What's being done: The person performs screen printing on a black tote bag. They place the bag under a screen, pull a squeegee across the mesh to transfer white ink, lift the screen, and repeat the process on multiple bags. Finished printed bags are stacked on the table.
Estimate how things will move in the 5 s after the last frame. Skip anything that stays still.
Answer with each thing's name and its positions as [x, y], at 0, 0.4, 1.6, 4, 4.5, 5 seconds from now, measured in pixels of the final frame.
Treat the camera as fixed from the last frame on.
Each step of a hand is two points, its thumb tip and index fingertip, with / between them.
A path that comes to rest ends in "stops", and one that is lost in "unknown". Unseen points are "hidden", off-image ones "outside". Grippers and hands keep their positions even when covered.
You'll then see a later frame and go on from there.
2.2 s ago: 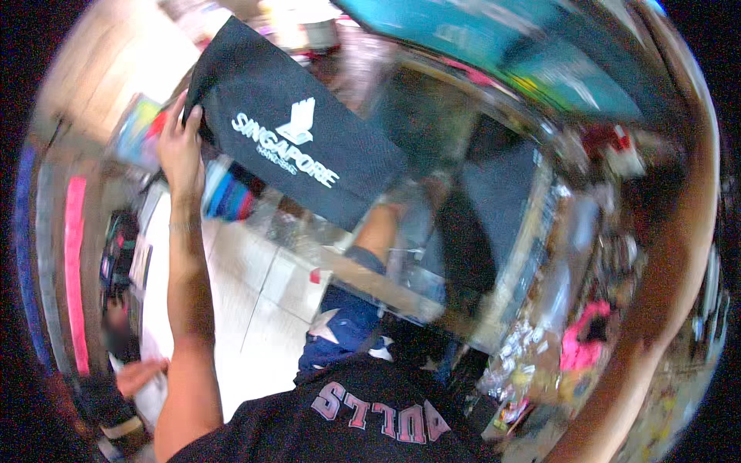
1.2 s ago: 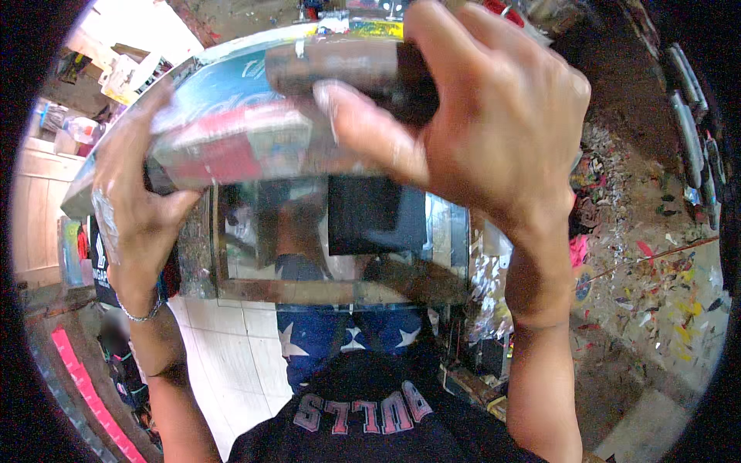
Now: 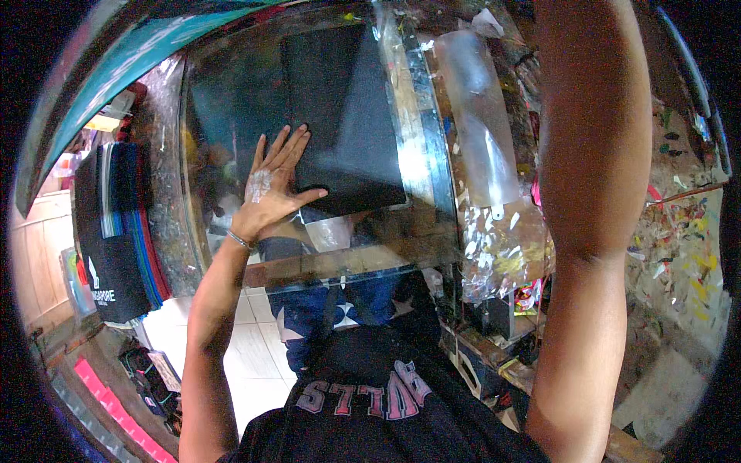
wooden screen printing frame with teal mesh: hidden hidden [254, 125] [172, 2] outside outside
black tote bag: [342, 122] [342, 122] hidden [312, 97] [123, 263] hidden
left hand: [320, 193]/[307, 132] [321, 189]/[305, 128] [279, 241]/[263, 219] [291, 116]/[294, 106] [80, 262]/[84, 248] unknown

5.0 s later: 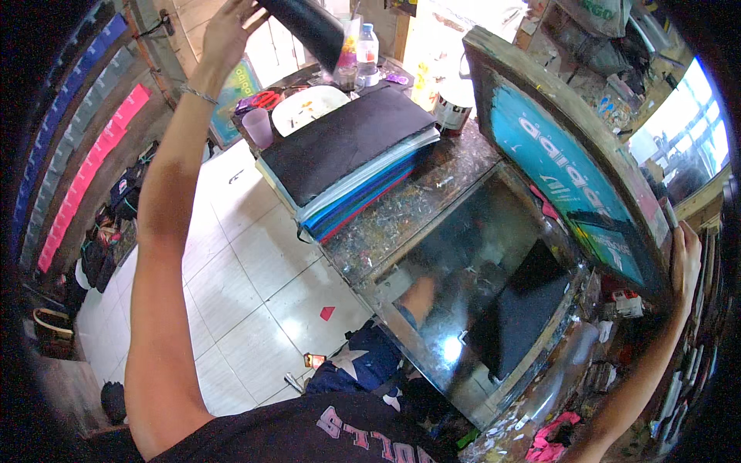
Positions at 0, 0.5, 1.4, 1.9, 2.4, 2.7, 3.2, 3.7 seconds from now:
wooden screen printing frame with teal mesh: [567, 179] [563, 175] hidden hidden hidden [525, 268] [495, 267] [487, 263]
wooden squeegee: [670, 218] [668, 215] hidden hidden hidden [532, 329] [488, 341] [555, 263]
black tote bag: [307, 25] [323, 156] [354, 169] stops
left hand: [244, 0]/outside [322, 203]/[329, 198] [461, 318]/[495, 282] [459, 315]/[494, 282] [536, 250]/[568, 190] [437, 303]/[462, 283] [420, 323]/[439, 303] [414, 325]/[431, 308]

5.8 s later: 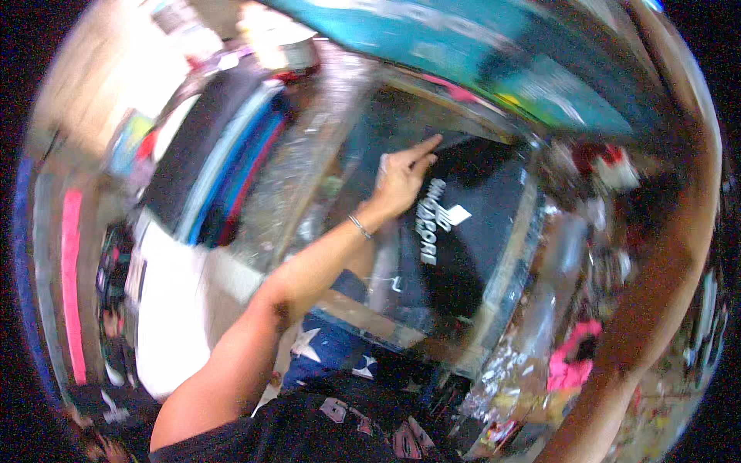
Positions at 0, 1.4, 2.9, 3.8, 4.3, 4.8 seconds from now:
wooden screen printing frame with teal mesh: hidden [419, 204] [407, 194] [418, 158] [450, 77] [464, 40]
wooden squeegee: hidden [459, 250] [480, 162] [520, 181] hidden hidden
black tote bag: [461, 220] [181, 193] stops
black tote bag: hidden hidden hidden [455, 230] [455, 230] [410, 195]
left hand: [426, 158]/[429, 138] [350, 271]/[353, 240] [355, 285]/[352, 265] [378, 201]/[371, 151] [454, 160]/[457, 144] [354, 133]/[357, 111]

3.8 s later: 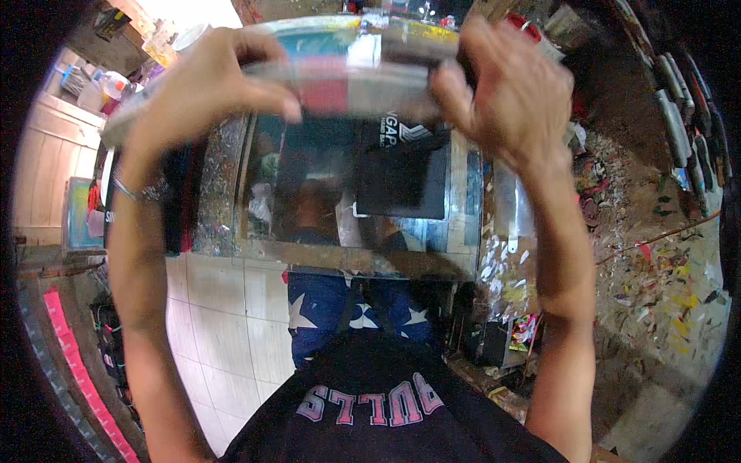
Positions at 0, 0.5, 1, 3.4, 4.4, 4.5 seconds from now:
wooden screen printing frame with teal mesh: [318, 64] [336, 5] outside hidden [333, 125] [333, 127]
wooden squeegee: [423, 51] hidden hidden hidden [403, 181] [405, 106]
black tote bag: [402, 156] [402, 156] [337, 122] [115, 78] hidden hidden
left hand: [296, 114]/[279, 81] [373, 87]/[372, 73] [268, 90]/[265, 70] [363, 154]/[327, 78] [324, 231]/[320, 208] [323, 233]/[320, 209]

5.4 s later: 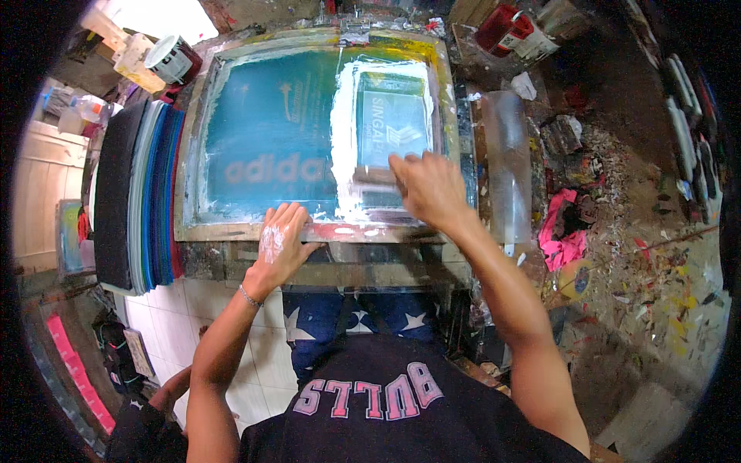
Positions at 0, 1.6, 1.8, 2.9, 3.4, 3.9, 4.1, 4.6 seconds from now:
wooden screen printing frame with teal mesh: [318, 137] hidden outside outside outside outside [290, 80] [313, 134]
wooden squeegee: [387, 177] hidden hidden hidden hidden hidden [420, 49] [385, 163]
black tote bag: hidden [381, 123] [325, 87] [115, 241] stops
left hand: [317, 246]/[303, 226] [357, 87]/[360, 66] [274, 71]/[263, 34] [332, 198]/[318, 135] [344, 206]/[344, 144] [361, 196]/[345, 121] [279, 124]/[256, 34] [316, 244]/[303, 219]

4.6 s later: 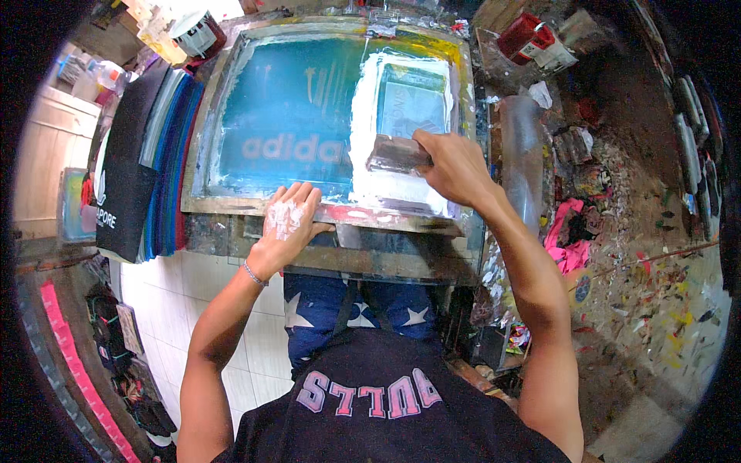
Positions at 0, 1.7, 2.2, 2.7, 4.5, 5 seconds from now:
wooden screen printing frame with teal mesh: [333, 118] [332, 80] hidden hidden hidden hidden
wooden squeegee: [403, 153] [429, 107] hidden hidden hidden hidden
black tote bag: [412, 144] [412, 144] [412, 144] [410, 138] [143, 196] hidden
left hand: [325, 228]/[315, 201] [306, 154]/[278, 110] [377, 84]/[379, 66] [393, 89]/[394, 76] [355, 196]/[366, 140] [357, 200]/[363, 140]
right hand: [424, 167]/[422, 149] [451, 129]/[474, 108] unknown

